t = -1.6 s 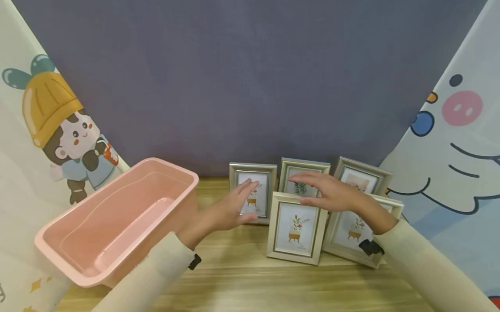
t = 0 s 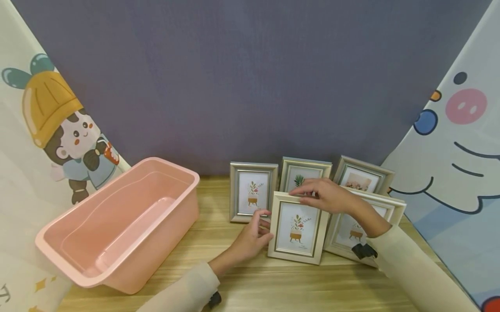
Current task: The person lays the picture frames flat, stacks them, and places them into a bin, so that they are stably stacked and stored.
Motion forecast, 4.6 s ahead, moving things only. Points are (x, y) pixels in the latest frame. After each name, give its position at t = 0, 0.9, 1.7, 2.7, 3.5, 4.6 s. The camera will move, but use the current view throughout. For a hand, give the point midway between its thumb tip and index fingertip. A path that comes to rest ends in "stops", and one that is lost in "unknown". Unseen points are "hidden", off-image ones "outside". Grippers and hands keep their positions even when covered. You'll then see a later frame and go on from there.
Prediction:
cream picture frame with potted flower print: (298, 228) (296, 222) (297, 222) (272, 231) (266, 235) (270, 236)
left hand: (274, 225) (273, 215) (278, 213) (265, 212) (265, 220) (248, 218)
right hand: (297, 198) (302, 191) (312, 189) (301, 209) (292, 222) (300, 225)

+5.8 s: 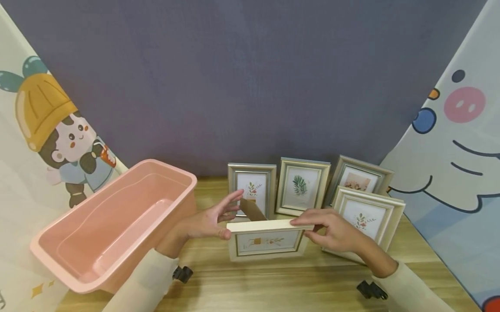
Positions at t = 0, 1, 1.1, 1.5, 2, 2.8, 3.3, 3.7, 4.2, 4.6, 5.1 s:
cream picture frame with potted flower print: (269, 240) (268, 237) (267, 237) (267, 239) (267, 244) (264, 261) (264, 270) stops
left hand: (239, 210) (238, 221) (238, 222) (235, 229) (235, 226) (233, 234) (234, 243) (235, 247) stops
right hand: (301, 230) (301, 227) (301, 227) (300, 228) (301, 224) (294, 232) (291, 243) (290, 247) stops

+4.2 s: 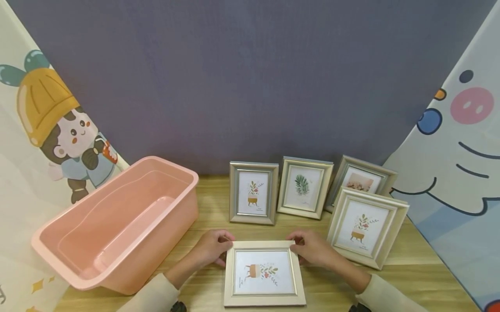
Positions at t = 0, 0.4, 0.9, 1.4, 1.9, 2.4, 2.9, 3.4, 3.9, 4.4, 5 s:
left hand: (236, 247) (237, 247) (236, 249) (236, 245) (251, 231) (281, 230) (303, 226) (321, 223) (330, 219) (335, 221) (338, 223)
right hand: (290, 248) (290, 249) (290, 249) (293, 245) (304, 228) (327, 209) (363, 197) (378, 196) stops

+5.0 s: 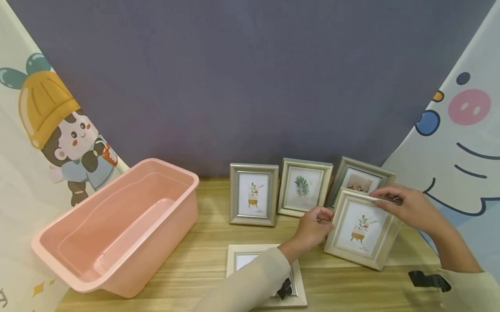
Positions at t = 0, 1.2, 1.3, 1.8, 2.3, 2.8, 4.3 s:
champagne picture frame with potted flower print: (363, 229) (360, 221) (359, 221) (356, 217) (342, 218) (325, 219) (287, 219)
left hand: (338, 224) (336, 216) (336, 215) (332, 213) (322, 208) (310, 204) (287, 201)
right hand: (379, 201) (380, 195) (381, 194) (386, 192) (379, 201) (364, 208) (331, 227)

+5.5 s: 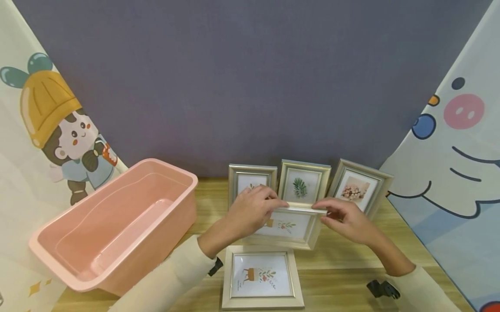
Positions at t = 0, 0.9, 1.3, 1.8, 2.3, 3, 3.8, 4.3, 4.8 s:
champagne picture frame with potted flower print: (281, 225) (283, 224) (286, 222) (287, 221) (284, 227) (281, 228) (280, 224) (277, 225) (274, 232)
left hand: (282, 208) (278, 206) (272, 205) (258, 201) (257, 199) (253, 198) (252, 205) (248, 211) (245, 212)

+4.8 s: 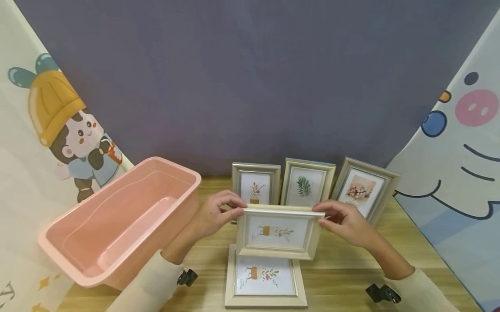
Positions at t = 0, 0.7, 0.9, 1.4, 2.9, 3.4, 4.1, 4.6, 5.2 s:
champagne picture frame with potted flower print: (277, 232) (270, 247) (267, 251) (265, 261) (265, 269) stops
left hand: (247, 212) (239, 218) (237, 222) (236, 230) (236, 242) (236, 242) (233, 229) (226, 206) (231, 197)
right hand: (320, 218) (307, 222) (303, 226) (297, 234) (292, 244) (292, 244) (296, 233) (298, 206) (289, 179)

